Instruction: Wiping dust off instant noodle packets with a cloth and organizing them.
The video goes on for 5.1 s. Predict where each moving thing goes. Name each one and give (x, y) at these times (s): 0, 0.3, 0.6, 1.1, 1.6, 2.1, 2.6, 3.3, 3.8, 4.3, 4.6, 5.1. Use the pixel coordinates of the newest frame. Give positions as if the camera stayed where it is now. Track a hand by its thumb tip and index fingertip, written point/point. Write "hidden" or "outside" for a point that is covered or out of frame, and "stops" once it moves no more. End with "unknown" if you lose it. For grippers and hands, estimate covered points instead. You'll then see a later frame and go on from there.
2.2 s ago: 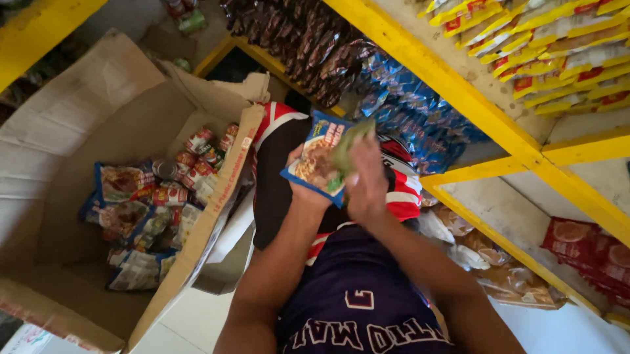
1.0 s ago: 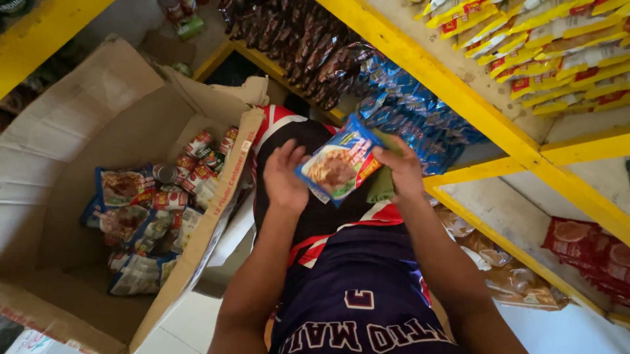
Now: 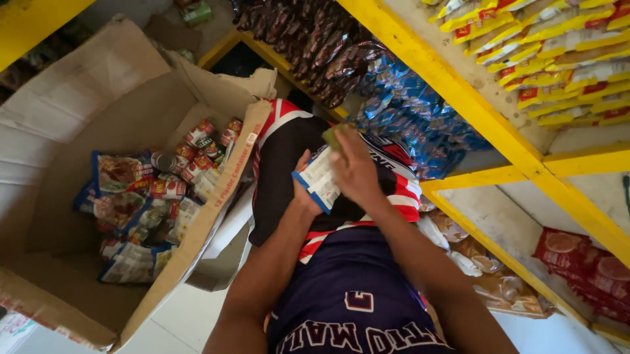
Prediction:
blue instant noodle packet: (323, 177) (316, 160) (314, 162) (328, 158) (308, 173) (318, 166) (324, 172) (319, 177) (323, 191) (332, 187) (326, 180) (333, 163)
olive green cloth: (334, 138) (318, 163) (315, 155) (294, 169) (309, 145) (348, 144) (344, 161) (348, 167) (324, 149) (335, 147) (309, 160) (314, 175)
left hand: (308, 151)/(335, 149) (296, 149)/(323, 144) (299, 146)/(328, 143) (300, 171)/(309, 153) (298, 154)/(317, 148) (297, 156)/(320, 145) (304, 160)/(330, 153) (291, 150)/(332, 150) (311, 154)/(342, 160) (313, 152)/(348, 162) (307, 161)/(329, 155) (302, 148)/(332, 143)
right hand: (343, 149)/(345, 129) (310, 199)/(313, 164) (313, 187)/(311, 153) (293, 203)/(285, 174) (309, 170)/(302, 153) (359, 139)/(353, 132) (353, 179)/(351, 160) (350, 187)/(352, 158) (335, 165)/(332, 140) (338, 159)/(335, 144) (317, 177)/(310, 159) (318, 193)/(313, 172)

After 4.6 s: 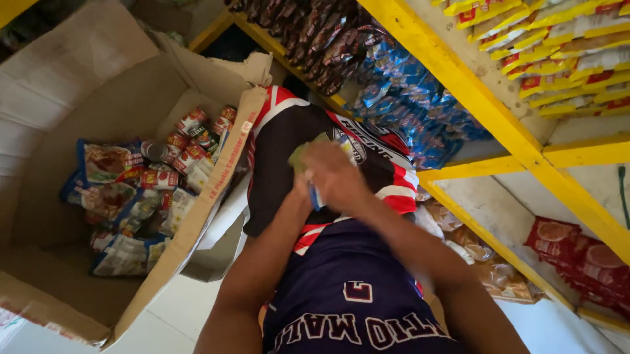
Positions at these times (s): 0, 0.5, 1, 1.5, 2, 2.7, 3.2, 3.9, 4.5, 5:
blue instant noodle packet: (323, 175) (330, 158) (326, 169) (326, 163) (320, 158) (319, 149) (312, 158) (340, 167) (335, 169) (331, 153)
olive green cloth: (305, 154) (311, 171) (362, 128) (311, 174) (299, 170) (303, 159) (350, 144) (363, 136) (355, 155) (360, 176)
left hand: (304, 155)/(327, 150) (299, 142)/(329, 137) (295, 139)/(336, 137) (298, 144)/(333, 139) (296, 143)/(324, 136) (295, 143)/(320, 131) (282, 141)/(313, 130) (329, 151)/(335, 149) (324, 148)/(332, 159) (311, 132)/(322, 145)
right hand: (314, 172)/(307, 154) (315, 189)/(310, 167) (367, 122)/(365, 114) (314, 196)/(309, 172) (300, 200)/(295, 170) (304, 186)/(299, 160) (358, 128)/(352, 123) (364, 134)/(367, 119) (352, 152)/(361, 127) (353, 178)/(369, 147)

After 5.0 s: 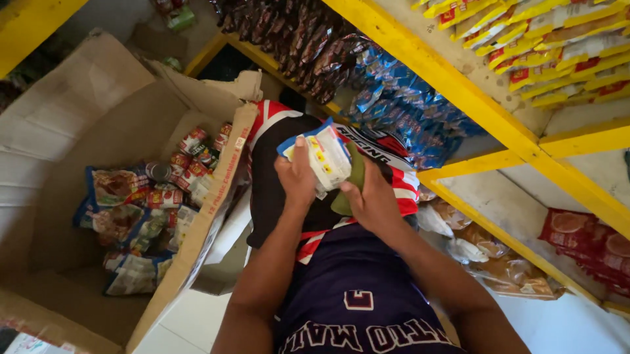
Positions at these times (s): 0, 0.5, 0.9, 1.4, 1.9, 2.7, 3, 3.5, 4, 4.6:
blue instant noodle packet: (321, 159) (325, 169) (321, 160) (328, 163) (324, 165) (340, 183) (332, 170) (316, 179) (320, 201) (312, 191)
olive green cloth: (350, 180) (343, 150) (352, 182) (366, 181) (354, 193) (360, 173) (337, 192) (333, 155) (329, 147) (364, 168)
left hand: (300, 141)/(312, 152) (316, 153)/(326, 161) (295, 143)/(309, 149) (306, 141)/(320, 147) (307, 142)/(318, 153) (316, 148)/(345, 138) (310, 143)/(333, 133) (296, 151)/(329, 140) (305, 176)/(330, 175) (294, 165)/(330, 158)
right hand: (343, 182)/(358, 150) (338, 157)/(349, 131) (345, 185)/(355, 165) (381, 179)/(384, 155) (355, 183)/(356, 164) (361, 185)/(369, 155) (330, 225)/(340, 186) (345, 177)/(342, 147) (335, 168)/(334, 139) (360, 191)/(365, 171)

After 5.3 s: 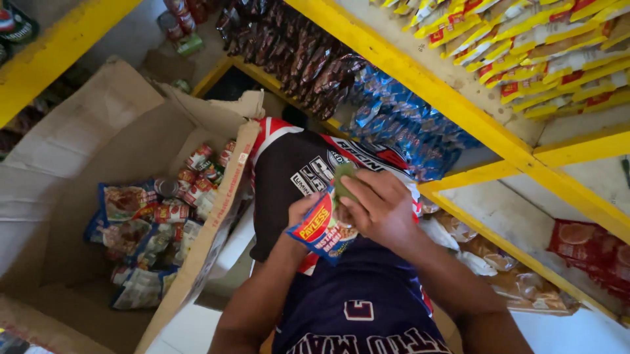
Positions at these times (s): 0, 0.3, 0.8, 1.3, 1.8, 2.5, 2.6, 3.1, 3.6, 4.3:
blue instant noodle packet: (324, 224) (317, 202) (323, 195) (333, 178) (330, 173) (319, 211) (321, 214) (326, 203) (329, 201) (329, 219)
olive green cloth: (345, 181) (355, 189) (359, 174) (333, 198) (331, 202) (318, 176) (324, 164) (351, 176) (361, 180) (346, 166)
left hand: (313, 194)/(338, 194) (295, 183)/(332, 179) (301, 173)/(337, 168) (307, 159)/(349, 160) (293, 152)/(344, 151) (323, 179)/(338, 169) (313, 186)/(334, 181) (316, 183)/(343, 182) (314, 183)/(346, 183) (315, 190)/(337, 194)
right hand: (345, 201)/(346, 182) (353, 206)/(356, 188) (354, 194)/(357, 174) (333, 220)/(329, 202) (333, 229)/(325, 210) (323, 206)/(320, 172) (329, 190)/(324, 157) (360, 194)/(353, 171) (365, 198)/(360, 175) (354, 191)/(348, 165)

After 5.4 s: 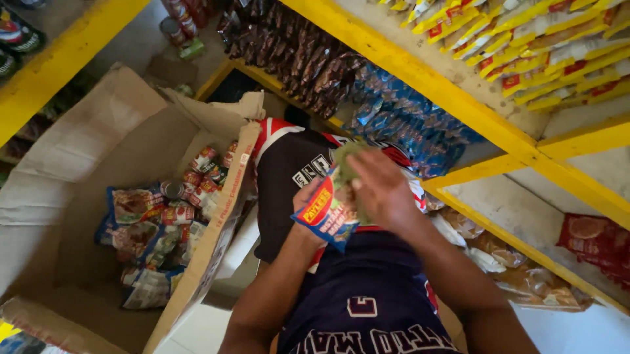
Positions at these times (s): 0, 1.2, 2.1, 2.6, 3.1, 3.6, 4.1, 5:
blue instant noodle packet: (328, 209) (334, 177) (357, 184) (338, 168) (351, 167) (362, 127) (358, 133) (340, 161)
olive green cloth: (348, 161) (368, 213) (385, 177) (397, 182) (396, 186) (364, 134) (368, 141) (359, 119)
left hand: (316, 178)/(343, 179) (309, 165)/(328, 149) (355, 187)/(353, 170) (319, 166)/(335, 158) (352, 158)/(368, 160) (345, 157)/(354, 128) (331, 131)/(365, 123) (326, 146)/(345, 141)
right hand: (352, 190)/(350, 170) (378, 177)/(351, 171) (375, 161)/(377, 147) (411, 179)/(416, 164) (394, 199)/(413, 171) (360, 178)/(365, 142) (376, 168)/(368, 144) (358, 141)/(358, 107)

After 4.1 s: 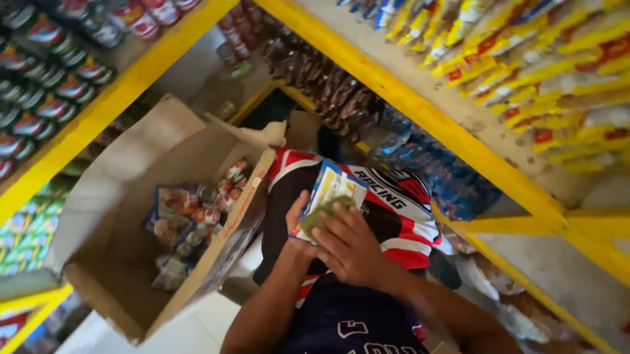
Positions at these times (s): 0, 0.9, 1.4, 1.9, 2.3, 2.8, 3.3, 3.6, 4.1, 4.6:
blue instant noodle packet: (330, 200) (309, 220) (296, 225) (287, 242) (295, 191) (270, 207) (287, 249) (294, 228) (291, 212) (300, 215)
olive green cloth: (325, 216) (318, 196) (286, 188) (266, 202) (274, 221) (274, 184) (258, 207) (322, 207) (334, 257) (293, 233)
left hand: (303, 192)/(340, 191) (300, 202)/(319, 202) (287, 204)/(305, 205) (292, 208)/(311, 206) (273, 183)/(298, 180) (252, 196)/(277, 189) (285, 223)/(307, 213) (271, 214)/(305, 210) (264, 202)/(299, 194) (280, 203)/(305, 195)
right hand: (325, 244)/(322, 220) (311, 217)/(319, 184) (287, 212)/(290, 179) (277, 230)/(271, 202) (269, 245)/(270, 218) (274, 213)/(280, 180) (261, 228)/(263, 196) (328, 203)/(328, 187) (342, 254)/(355, 231) (288, 250)/(292, 231)

